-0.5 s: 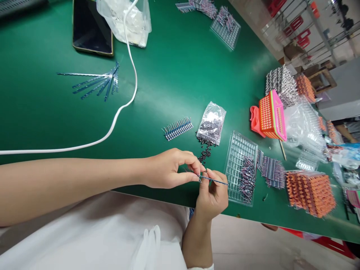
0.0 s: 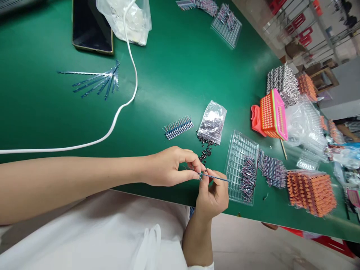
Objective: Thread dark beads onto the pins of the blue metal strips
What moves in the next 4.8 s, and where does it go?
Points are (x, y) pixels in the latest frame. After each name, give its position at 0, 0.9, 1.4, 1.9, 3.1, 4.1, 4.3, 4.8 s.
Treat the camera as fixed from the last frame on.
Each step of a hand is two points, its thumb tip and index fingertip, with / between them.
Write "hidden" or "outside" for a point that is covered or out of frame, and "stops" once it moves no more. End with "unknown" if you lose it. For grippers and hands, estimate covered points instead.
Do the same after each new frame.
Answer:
thin blue metal strip with beaded pins: (210, 176) (210, 164) (209, 163) (209, 164) (209, 163) (207, 163) stops
left hand: (199, 176)/(199, 177) (202, 170)/(200, 169) (202, 172)/(200, 170) (201, 171)/(200, 170) (201, 171)/(199, 170) (200, 172)/(197, 172) stops

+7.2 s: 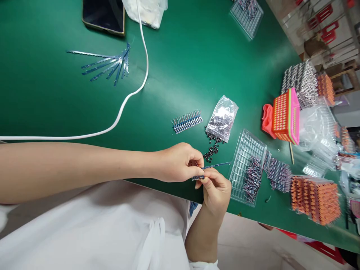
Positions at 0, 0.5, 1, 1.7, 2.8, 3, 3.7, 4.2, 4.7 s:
thin blue metal strip with beaded pins: (210, 167) (210, 169) (214, 158) (212, 172) (209, 152) (209, 153) (208, 154) (215, 156) (218, 169)
left hand: (203, 172)/(198, 176) (204, 174)/(197, 178) (206, 166)/(203, 167) (205, 174)/(200, 178) (208, 155)/(203, 156) (208, 155)/(203, 156) (206, 156)/(202, 158) (208, 162)/(205, 162) (210, 174)/(207, 173)
right hand: (202, 176)/(202, 175) (201, 177)/(202, 176) (207, 169)/(206, 169) (209, 176)/(204, 176) (217, 172)/(214, 167) (215, 167)/(212, 163) (215, 163)/(210, 159) (214, 169)/(211, 170) (213, 172)/(214, 171)

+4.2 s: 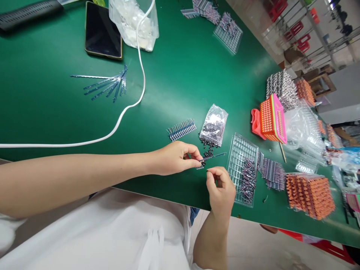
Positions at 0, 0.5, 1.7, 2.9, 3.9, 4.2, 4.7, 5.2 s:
thin blue metal strip with beaded pins: (209, 159) (213, 171) (214, 179) (211, 166) (210, 166) (211, 166) (210, 166) (208, 168)
left hand: (202, 166)/(200, 166) (204, 176)/(203, 176) (203, 180)/(203, 182) (205, 174)/(203, 173) (205, 173)/(202, 173) (205, 174)/(201, 174) (203, 176)/(200, 175) (201, 176)/(197, 179)
right hand: (209, 172)/(206, 173) (209, 174)/(209, 173) (209, 174)/(210, 173) (208, 178)/(207, 179) (207, 177)/(206, 179) (207, 178)/(206, 179) (206, 178)/(205, 179) (202, 180)/(202, 178)

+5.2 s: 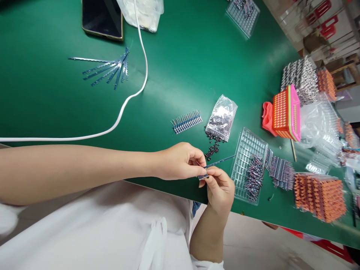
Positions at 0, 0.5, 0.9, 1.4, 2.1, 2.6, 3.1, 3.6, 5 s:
thin blue metal strip with beaded pins: (213, 164) (212, 165) (211, 167) (211, 166) (214, 163) (214, 165) (213, 177) (211, 155) (210, 151)
left hand: (206, 173)/(202, 175) (203, 173)/(199, 177) (203, 175)/(198, 178) (204, 173)/(199, 178) (204, 171)/(207, 168) (205, 169)/(201, 174) (202, 179)/(198, 182) (208, 158)/(203, 159) (207, 154)/(202, 155)
right hand: (207, 176)/(206, 174) (205, 177)/(206, 175) (204, 177)/(203, 177) (204, 176)/(203, 176) (208, 173)/(206, 172) (209, 173)/(207, 173) (207, 182)/(204, 182) (266, 172)/(265, 172) (216, 171)/(211, 166)

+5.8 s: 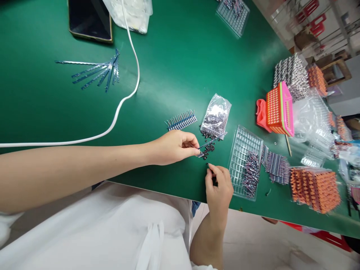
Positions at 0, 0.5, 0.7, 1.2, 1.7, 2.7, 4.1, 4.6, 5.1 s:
thin blue metal strip with beaded pins: (204, 150) (204, 150) (207, 148) (215, 164) (214, 162) (216, 169) (213, 157) stops
left hand: (201, 153)/(197, 154) (202, 153)/(197, 154) (202, 155)/(197, 157) (203, 169)/(203, 170) (204, 169)/(205, 170) (203, 171)/(206, 173) (205, 164)/(201, 166) stops

